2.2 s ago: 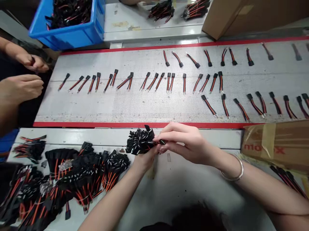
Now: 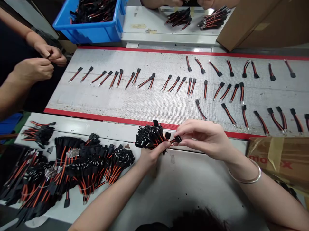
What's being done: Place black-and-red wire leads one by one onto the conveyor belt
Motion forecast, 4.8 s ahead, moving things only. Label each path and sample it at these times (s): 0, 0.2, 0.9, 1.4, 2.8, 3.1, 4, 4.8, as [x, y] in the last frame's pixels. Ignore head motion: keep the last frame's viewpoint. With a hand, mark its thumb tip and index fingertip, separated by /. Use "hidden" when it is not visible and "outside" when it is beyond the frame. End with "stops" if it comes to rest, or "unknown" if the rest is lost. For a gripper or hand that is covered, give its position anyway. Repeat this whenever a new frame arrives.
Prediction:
black-and-red wire lead: [175, 140] [174, 140] [178, 138] [199, 114] [203, 112] stops
black-and-red wire lead: hidden hidden hidden [182, 123] [190, 114] stops
black-and-red wire lead: hidden hidden hidden hidden [169, 140] [168, 140] [204, 114] [204, 114]
black-and-red wire lead: hidden hidden hidden hidden hidden hidden [168, 137] [181, 108]
left hand: [169, 141]/[168, 140] [169, 141]/[168, 140] [165, 137]/[167, 138] [164, 135]/[161, 133] [168, 139]/[165, 138] [168, 140]/[166, 138] [168, 139]/[167, 140] [169, 139]/[168, 142]
right hand: [180, 143]/[175, 138] [180, 143]/[175, 138] [174, 139]/[166, 137] [185, 120]/[182, 118] [168, 144]/[166, 141] [168, 143]/[166, 141] [169, 139]/[165, 133] [178, 112]/[176, 110]

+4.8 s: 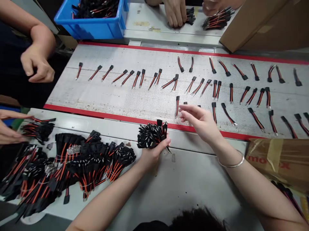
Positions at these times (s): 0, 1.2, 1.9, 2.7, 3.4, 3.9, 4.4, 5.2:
bundle of black-and-red wire leads: [152, 135] [153, 136] [152, 138] [151, 139] [151, 136] [149, 133] [175, 148] [159, 135]
black-and-red wire lead: hidden [187, 112] [213, 113] stops
black-and-red wire lead: hidden hidden [169, 137] [171, 135] [185, 106] stops
black-and-red wire lead: hidden hidden hidden hidden [166, 137] [174, 135] [192, 108] [197, 110]
left hand: [170, 138]/[169, 141] [171, 138]/[171, 144] [172, 139]/[171, 140] [169, 141]/[168, 138] [172, 138]/[167, 139] [167, 135]/[164, 133] [181, 147]/[177, 146] [171, 141]/[167, 142]
right hand: [180, 112]/[178, 109] [185, 112]/[188, 116] [172, 137]/[171, 135] [171, 133]/[171, 136] [171, 138]/[167, 133] [175, 137]/[172, 139] [193, 100]/[190, 98] [162, 140]/[170, 132]

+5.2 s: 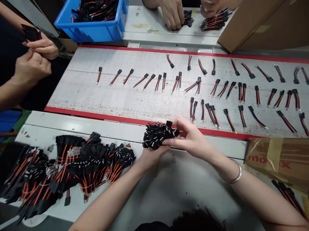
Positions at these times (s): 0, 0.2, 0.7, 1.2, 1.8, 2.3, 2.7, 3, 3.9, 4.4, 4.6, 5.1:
bundle of black-and-red wire leads: [158, 135] [155, 137] [153, 135] [149, 132] [151, 132] [150, 132] [151, 133] [150, 133] [146, 131] stops
black-and-red wire lead: hidden [174, 133] [172, 131] [181, 120] [186, 117] [185, 115] [176, 126] [176, 126] [183, 128] [179, 124] stops
left hand: [171, 142]/[167, 143] [169, 141]/[164, 143] [169, 137]/[168, 139] [167, 133]/[168, 135] [168, 134]/[166, 135] [167, 133]/[166, 135] [167, 133]/[168, 137] [165, 133]/[169, 138] [163, 131]/[164, 134] [164, 131]/[165, 130] stops
right hand: [162, 140]/[169, 132] [165, 139]/[167, 136] [169, 135]/[165, 136] [179, 119]/[176, 123] [184, 117]/[176, 118] [184, 117]/[178, 118] [176, 125]/[181, 134] [175, 126]/[180, 135] [184, 127]/[180, 133] [180, 124]/[182, 133] stops

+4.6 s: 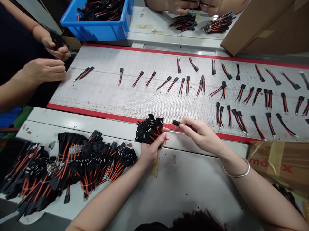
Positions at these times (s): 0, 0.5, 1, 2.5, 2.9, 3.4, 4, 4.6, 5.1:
bundle of black-and-red wire leads: [149, 130] [149, 130] [150, 130] [153, 134] [152, 132] [151, 131] [155, 137] [154, 136] [151, 131]
black-and-red wire lead: [180, 125] [181, 124] [182, 125] [204, 115] stops
black-and-red wire lead: hidden hidden hidden [179, 135] [179, 137] [179, 138] [180, 142] [180, 142] [169, 141]
left hand: [166, 132]/[167, 131] [166, 132]/[167, 132] [167, 131]/[168, 132] [174, 139]/[168, 147] [170, 136]/[166, 144] [169, 135]/[165, 142] [172, 146]/[170, 148] [171, 146]/[170, 148] [167, 135]/[164, 141]
right hand: [179, 125]/[183, 133] [181, 124]/[184, 132] [181, 125]/[181, 132] [176, 140]/[174, 134] [176, 142]/[173, 137] [176, 144]/[174, 138] [178, 147]/[173, 139] [177, 147]/[174, 142] [177, 146]/[176, 135]

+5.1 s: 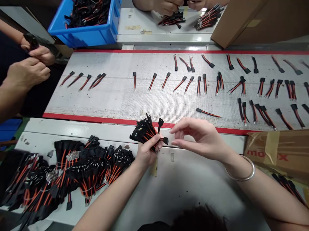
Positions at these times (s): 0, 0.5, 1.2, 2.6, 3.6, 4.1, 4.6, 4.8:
bundle of black-and-red wire leads: [145, 132] [146, 132] [152, 138] [149, 136] [153, 136] [152, 139] stops
black-and-red wire lead: [163, 140] [165, 126] [180, 111] [195, 115] stops
black-and-red wire lead: hidden [161, 125] [183, 107] [199, 112] stops
black-and-red wire lead: hidden hidden hidden [172, 124] [206, 112] stops
black-and-red wire lead: hidden hidden hidden [176, 124] [215, 113] stops
left hand: [161, 134]/[160, 140] [163, 133]/[160, 134] [172, 138]/[167, 147] [166, 135]/[167, 135] [168, 137]/[172, 142] [170, 139]/[169, 146] [168, 140]/[166, 142] [166, 141]/[160, 139]
right hand: [170, 144]/[168, 134] [159, 138]/[162, 134] [182, 114]/[183, 115] [171, 127]/[173, 131] [186, 122]/[183, 119] [171, 144]/[165, 138] [167, 144]/[163, 136] [164, 140]/[163, 140]

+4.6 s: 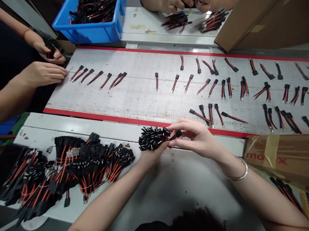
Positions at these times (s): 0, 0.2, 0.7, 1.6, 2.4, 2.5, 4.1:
bundle of black-and-red wire leads: [154, 138] [153, 139] [146, 138] [149, 135] [146, 136] [145, 137] [153, 146]
black-and-red wire lead: hidden hidden [166, 129] [178, 111] stops
black-and-red wire lead: hidden hidden [170, 128] [183, 111] stops
black-and-red wire lead: [175, 135] [175, 137] [179, 132] [186, 113] [191, 114] stops
left hand: [169, 140]/[167, 142] [167, 141]/[161, 139] [167, 138]/[169, 143] [166, 134]/[163, 131] [163, 133]/[162, 136] [162, 133]/[161, 135] [169, 138]/[168, 144]
right hand: [169, 143]/[165, 136] [166, 139]/[165, 140] [169, 134]/[167, 138] [177, 111]/[181, 116] [164, 147]/[167, 144] [161, 148]/[163, 146] [170, 139]/[168, 137]

